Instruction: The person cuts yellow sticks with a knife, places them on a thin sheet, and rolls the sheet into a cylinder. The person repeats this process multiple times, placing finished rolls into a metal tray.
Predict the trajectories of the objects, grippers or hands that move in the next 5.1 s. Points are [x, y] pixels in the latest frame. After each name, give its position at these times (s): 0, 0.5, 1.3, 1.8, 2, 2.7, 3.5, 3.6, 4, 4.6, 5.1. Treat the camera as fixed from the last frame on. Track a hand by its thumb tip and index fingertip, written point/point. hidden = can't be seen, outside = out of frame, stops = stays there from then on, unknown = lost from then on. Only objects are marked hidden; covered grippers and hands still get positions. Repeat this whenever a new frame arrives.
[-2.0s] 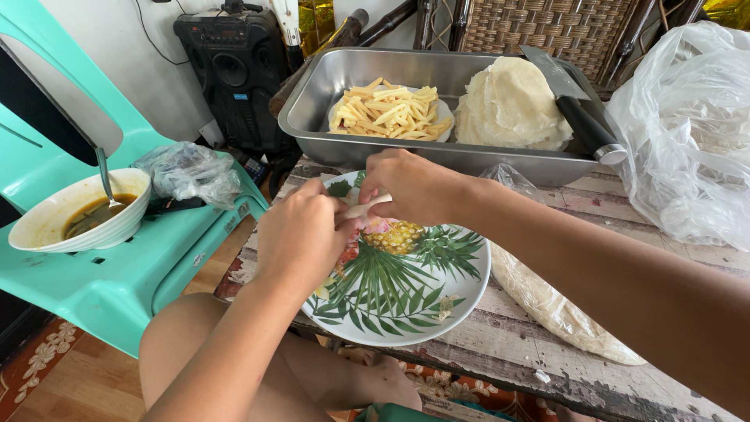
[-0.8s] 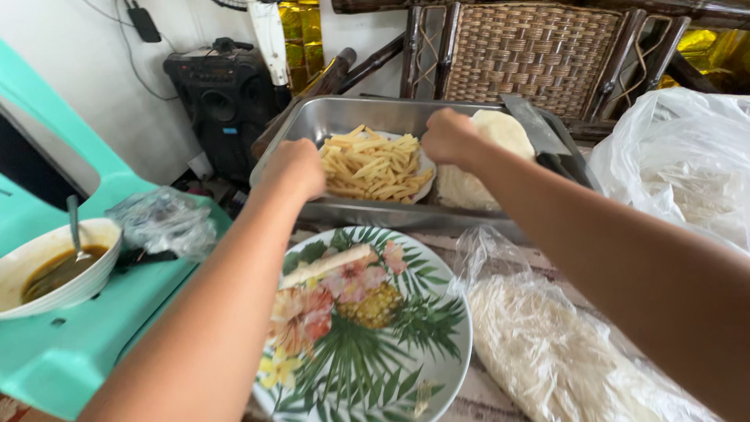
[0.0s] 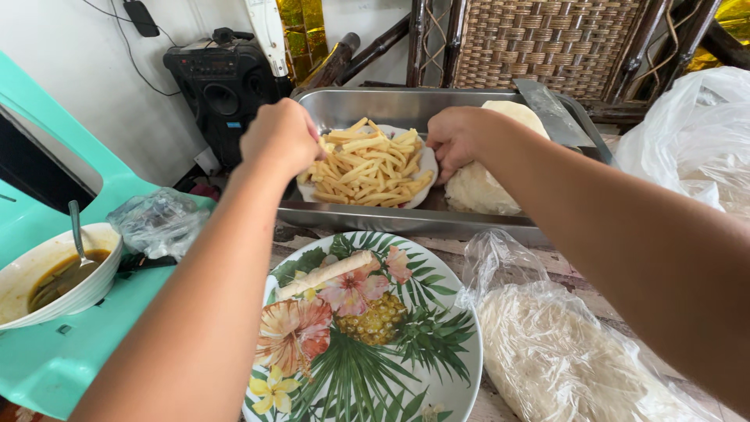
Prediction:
white plate of cheese sticks: [368, 166] [366, 162] [436, 246] [437, 313] [425, 311] [440, 211] [541, 217] [549, 234] [578, 347] [583, 366] [579, 363]
clear bag of wrappers: [568, 358] [568, 358] [568, 358] [568, 358] [588, 371] [580, 155] [667, 175] [680, 182] outside outside [645, 163]
left hand: [320, 157]/[313, 145] [274, 152]/[267, 155] [289, 248]/[326, 250] [310, 307]/[341, 304] [297, 306]/[327, 302] [313, 222]/[347, 219] [419, 219]/[452, 220] [419, 238]/[452, 234] [439, 360]/[466, 346] [499, 396]/[503, 393] [519, 268]/[535, 267]
right hand: [425, 147]/[412, 158] [421, 145]/[405, 149] [534, 180]/[500, 187] [544, 316]/[570, 306] [531, 368]/[539, 320] [614, 106]/[612, 83] [706, 114]/[701, 126] [700, 142]/[696, 196] [745, 295]/[673, 286] [703, 342]/[660, 306] [625, 188]/[664, 171]

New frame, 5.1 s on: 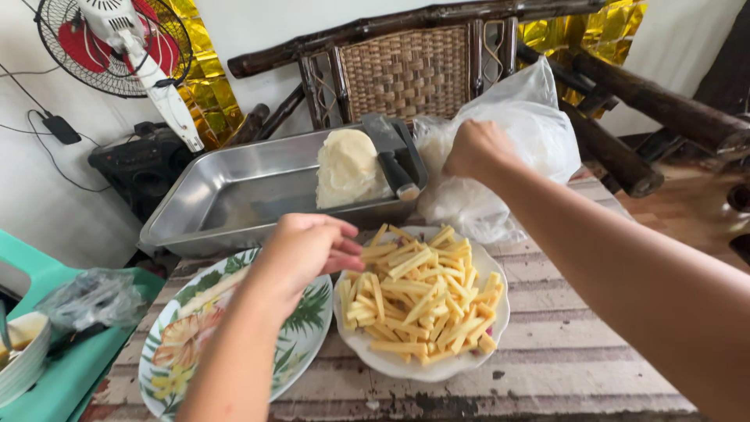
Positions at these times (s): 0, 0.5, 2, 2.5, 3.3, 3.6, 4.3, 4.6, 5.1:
rolled spring roll: [213, 292] [213, 292] [211, 268] [205, 206] [199, 214] stops
clear bag of wrappers: [443, 150] [484, 133] [489, 127] stops
thin spring roll wrapper: hidden hidden hidden hidden hidden hidden [341, 144] [342, 142] [353, 156]
left hand: [337, 234]/[356, 233] [386, 185]/[404, 181] [220, 285]/[217, 279] [148, 228]/[148, 227] [166, 222]/[169, 212] [167, 216]/[168, 206] [335, 151]/[321, 152] [333, 157]/[335, 153] [333, 139]/[335, 136]
right hand: [445, 171]/[469, 154] [517, 120]/[527, 101] [239, 285]/[232, 276] [218, 205]/[216, 211] [213, 223]/[223, 225] [221, 213]/[239, 215] [353, 156]/[367, 150] [352, 158]/[362, 150] [351, 144]/[356, 142]

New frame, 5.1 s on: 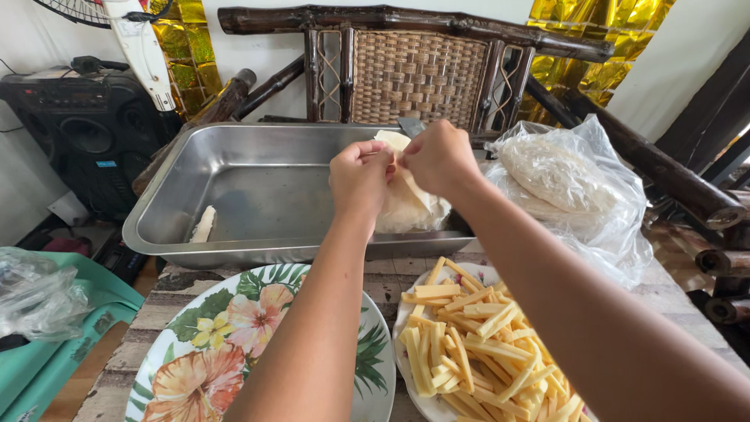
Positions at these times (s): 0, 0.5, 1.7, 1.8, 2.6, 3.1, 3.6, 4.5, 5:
thin spring roll wrapper: [404, 176] [405, 172] [402, 183] [404, 186] [395, 167] [403, 163] [422, 128] [318, 178] [261, 393]
left hand: [389, 152]/[389, 148] [393, 151]/[399, 155] [390, 162]/[393, 150] [385, 167]/[388, 156] [389, 175]/[376, 157] [393, 172]/[398, 166] [388, 181]/[392, 169] [311, 137]/[322, 122] [232, 270]/[259, 274]
right hand: [403, 160]/[407, 158] [413, 154]/[409, 157] [396, 183]/[409, 180] [400, 179]/[408, 179] [420, 151]/[411, 150] [425, 148]/[419, 145] [433, 105]/[426, 95] [379, 123]/[355, 117] [349, 250]/[333, 251]

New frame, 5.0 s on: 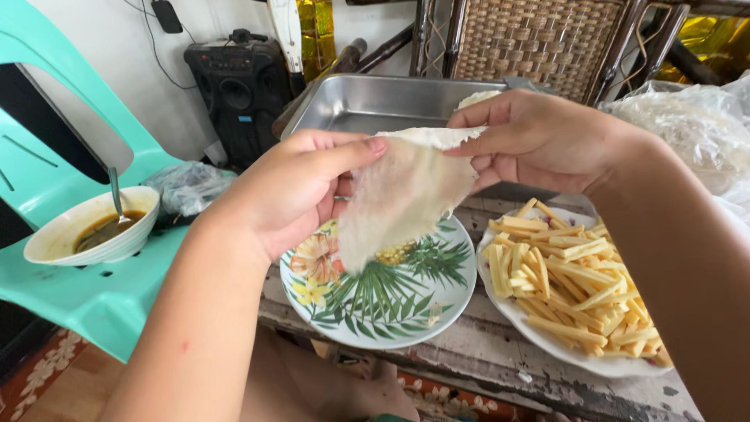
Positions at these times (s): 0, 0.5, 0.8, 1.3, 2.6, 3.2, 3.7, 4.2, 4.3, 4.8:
thin spring roll wrapper: [401, 190] [373, 269] [376, 264] stops
black-handled cleaver knife: [524, 86] [524, 86] [524, 86] [524, 86] [524, 86] [524, 86] [524, 86] [532, 110] [539, 115] [510, 81]
yellow cheese stick: hidden hidden hidden hidden [545, 180] [455, 191] [384, 256] [385, 248] [385, 247] [386, 239]
left hand: [370, 148]/[384, 159] [337, 237]/[336, 231] [356, 228]/[351, 211] [469, 216]/[477, 211] [513, 208]/[512, 207] [382, 205]/[388, 202] [343, 266]/[346, 255] [401, 252]/[374, 258] [412, 263]/[391, 257] [390, 227]/[392, 224]
right hand: [454, 144]/[438, 152] [394, 223]/[404, 224] [451, 204]/[445, 208] [521, 226]/[516, 216] [562, 161]/[535, 164] [460, 172]/[445, 171] [375, 252]/[368, 245] [537, 137]/[558, 128] [544, 146]/[563, 139] [503, 126]/[521, 119]

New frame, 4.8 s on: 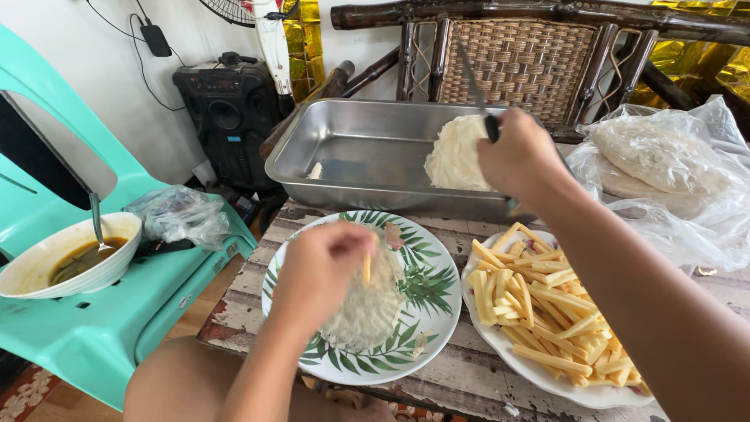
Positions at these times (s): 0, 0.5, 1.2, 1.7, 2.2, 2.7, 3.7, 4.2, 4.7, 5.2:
black-handled cleaver knife: [483, 103] [350, 172] [327, 199] [322, 192] [326, 202] [330, 204] [355, 220] [352, 218] [392, 191] [526, 132]
yellow cheese stick: [367, 260] [332, 205] [327, 208] [323, 210] [321, 212] [320, 209] [306, 211] [301, 208] [314, 202] [373, 196]
split cheese stick piece: hidden hidden hidden hidden hidden hidden hidden [310, 216] [289, 229] [328, 194]
left hand: [371, 248]/[373, 245] [311, 188]/[320, 191] [306, 188]/[318, 190] [300, 188]/[315, 187] [295, 189]/[309, 192] [305, 190]/[312, 200] [309, 216]/[317, 208] [293, 198]/[301, 200] [307, 189]/[317, 191] [373, 184]/[382, 188]
right hand: [481, 145]/[498, 138] [383, 240]/[400, 222] [362, 267]/[370, 240] [360, 287]/[376, 257] [361, 276]/[376, 254] [358, 260]/[378, 250] [358, 243]/[370, 251] [365, 239]/[355, 243] [401, 204]/[382, 212] [517, 163]/[540, 159]

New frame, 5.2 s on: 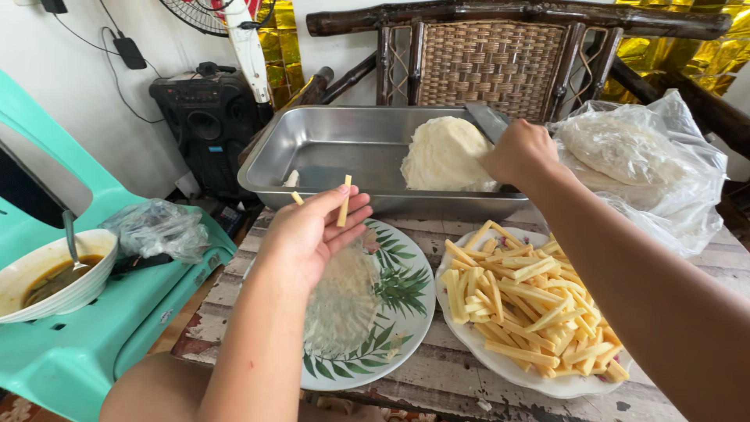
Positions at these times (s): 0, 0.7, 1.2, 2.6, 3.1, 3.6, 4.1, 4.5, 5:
thin spring roll wrapper: [340, 300] [340, 300] [340, 300] [320, 279] [319, 275] [315, 274] [319, 271] stops
black-handled cleaver knife: [495, 129] [496, 149] stops
yellow cheese stick: [345, 200] [302, 220] [332, 309] hidden hidden hidden hidden hidden hidden
split cheese stick piece: [299, 200] [277, 247] [275, 246] hidden hidden hidden hidden hidden hidden
left hand: [344, 188]/[354, 191] [286, 217]/[305, 217] [277, 257]/[271, 256] [316, 312]/[312, 309] [312, 305]/[310, 298] [321, 317]/[314, 309] [323, 318]/[316, 307] [317, 303]/[314, 298] [321, 301]/[317, 292]
right hand: [489, 159]/[512, 155] [305, 226]/[314, 212] [345, 305]/[332, 298] [343, 328]/[346, 303] [343, 300]/[343, 274] [344, 316]/[341, 299] [348, 308]/[349, 301] [343, 304]/[344, 296] [345, 295]/[349, 289]

